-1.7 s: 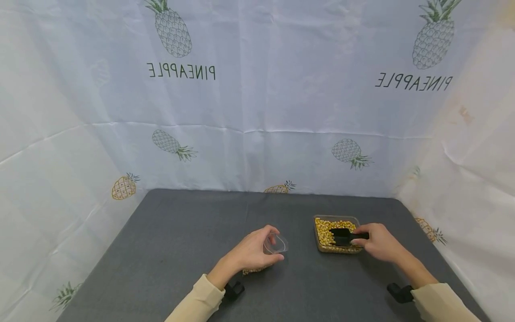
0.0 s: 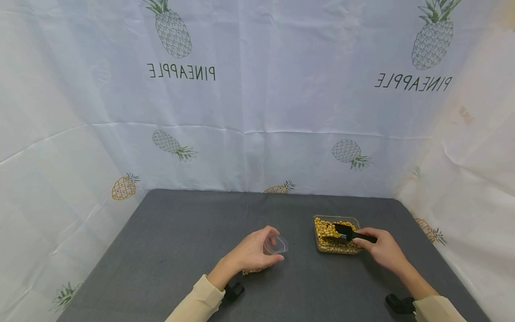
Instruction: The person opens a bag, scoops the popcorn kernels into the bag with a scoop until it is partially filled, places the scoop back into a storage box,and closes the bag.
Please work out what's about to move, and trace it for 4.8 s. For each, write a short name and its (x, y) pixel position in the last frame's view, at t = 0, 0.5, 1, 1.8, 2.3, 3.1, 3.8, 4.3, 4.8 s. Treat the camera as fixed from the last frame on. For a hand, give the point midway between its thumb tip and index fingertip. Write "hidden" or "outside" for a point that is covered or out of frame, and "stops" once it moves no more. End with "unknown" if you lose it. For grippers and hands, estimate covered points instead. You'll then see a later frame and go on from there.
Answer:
black plastic scoop: (348, 233) (351, 233) (353, 232) (349, 232) (331, 232) (309, 241) (298, 240) (294, 239) (292, 237)
right hand: (356, 240) (359, 238) (361, 239) (358, 237) (339, 236) (318, 244) (306, 243) (302, 241) (299, 240)

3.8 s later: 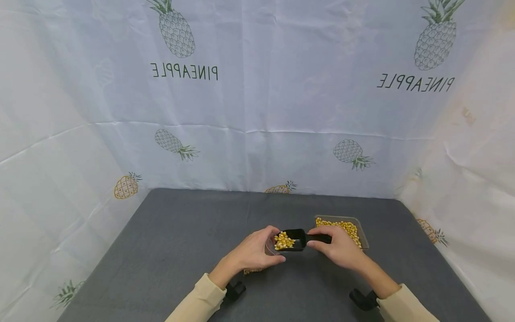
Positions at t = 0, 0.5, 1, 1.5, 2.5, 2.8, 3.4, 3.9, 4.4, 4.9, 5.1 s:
black plastic scoop: (300, 240) (296, 239) (294, 236) (297, 237) (345, 231) (353, 236) (354, 237) (352, 239) (349, 238) (354, 240) (354, 240)
left hand: (284, 248) (284, 248) (283, 248) (283, 249) (273, 233) (272, 235) (271, 239) (273, 239) (271, 236) (268, 232) (266, 230)
right hand: (307, 242) (303, 241) (301, 240) (305, 241) (354, 236) (362, 241) (364, 245) (365, 247) (351, 244) (307, 250) (294, 254)

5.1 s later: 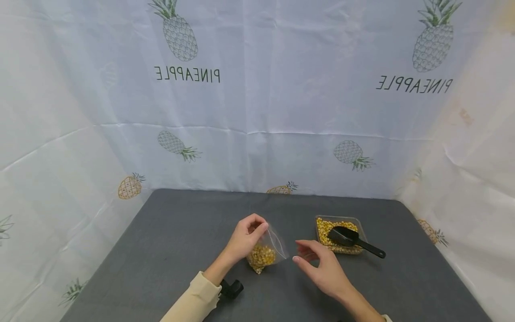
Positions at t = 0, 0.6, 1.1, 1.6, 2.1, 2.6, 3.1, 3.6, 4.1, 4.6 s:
clear zip bag of popcorn kernels: (265, 250) (269, 249) (277, 250) (279, 249) (279, 250) (278, 251) stops
left hand: (267, 229) (266, 229) (265, 235) (265, 237) (265, 237) (271, 239) (272, 239) (278, 240) (280, 241) (282, 243)
right hand: (294, 253) (286, 249) (293, 241) (296, 239) (295, 241) (293, 240) (287, 241) stops

